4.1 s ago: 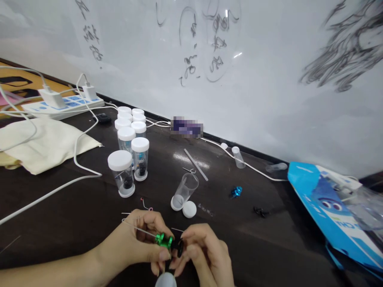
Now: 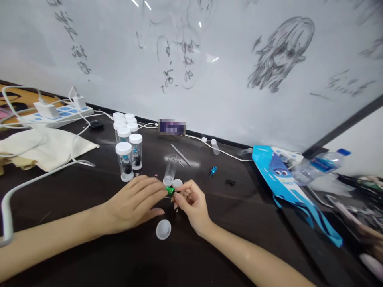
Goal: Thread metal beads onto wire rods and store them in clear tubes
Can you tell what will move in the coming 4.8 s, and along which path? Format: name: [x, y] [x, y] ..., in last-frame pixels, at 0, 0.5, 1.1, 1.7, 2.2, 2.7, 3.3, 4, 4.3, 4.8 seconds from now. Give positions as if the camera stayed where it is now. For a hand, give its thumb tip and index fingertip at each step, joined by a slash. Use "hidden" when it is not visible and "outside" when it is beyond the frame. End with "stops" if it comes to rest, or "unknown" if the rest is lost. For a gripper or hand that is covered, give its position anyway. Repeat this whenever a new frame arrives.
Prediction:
wire rod with green and black metal beads: [171, 191] [166, 200] stops
left hand: [157, 214]/[166, 205] [162, 198]/[168, 196] [162, 200]/[166, 197] stops
right hand: [176, 194]/[179, 193] [168, 203]/[170, 202] [169, 204]/[170, 202] [167, 206]/[169, 207] [167, 206]/[169, 207] [167, 206]/[169, 204] [165, 206]/[170, 209] [164, 208]/[170, 205] [164, 209]/[170, 208] [165, 208]/[169, 204]

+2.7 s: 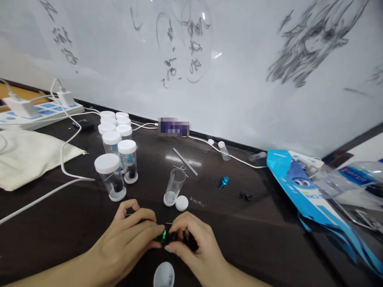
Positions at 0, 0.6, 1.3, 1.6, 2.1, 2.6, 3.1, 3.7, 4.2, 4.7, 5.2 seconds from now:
left hand: [159, 234]/[166, 231] [159, 237]/[167, 232] [160, 239]/[167, 232] [160, 238]/[167, 233] [158, 241]/[167, 234] [160, 241]/[168, 233] [161, 242]/[167, 234] [161, 242]/[167, 235] [161, 240]/[166, 234] stops
right hand: [167, 245]/[170, 241] [164, 245]/[172, 247] [163, 250]/[172, 242] [164, 250]/[172, 247] [165, 249]/[171, 241] [164, 249]/[171, 244] [163, 249]/[172, 246] [165, 246]/[174, 246] [164, 247]/[172, 244] [166, 248]/[170, 242] [163, 253]/[169, 228]

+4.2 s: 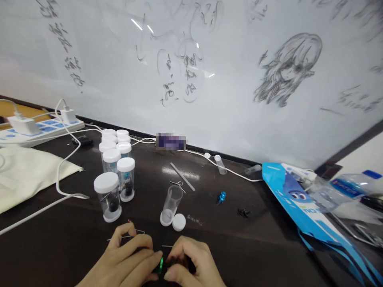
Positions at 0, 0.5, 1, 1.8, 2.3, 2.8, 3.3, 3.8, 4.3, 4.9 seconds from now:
wire rod with green and black metal beads: [162, 265] [161, 262] [163, 261] [162, 256] [163, 255] [163, 257] stops
left hand: [156, 265]/[162, 258] [160, 262]/[165, 257] [158, 264]/[164, 255] [158, 258]/[165, 249] [158, 257]/[165, 247] [158, 257]/[166, 251] stops
right hand: [160, 274]/[168, 271] [161, 275]/[167, 268] [159, 282]/[166, 251] [180, 247]/[168, 252] [189, 245]/[170, 254] [190, 244]/[173, 259] [187, 244]/[172, 263] [187, 242]/[171, 262] stops

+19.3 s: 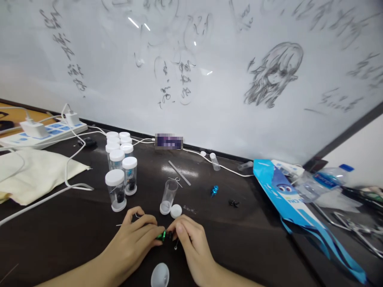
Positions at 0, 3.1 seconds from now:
wire rod with green and black metal beads: [165, 235] [163, 226]
left hand: [161, 236]/[167, 233] [161, 223]/[163, 222]
right hand: [178, 222]/[167, 236] [174, 227]/[164, 222]

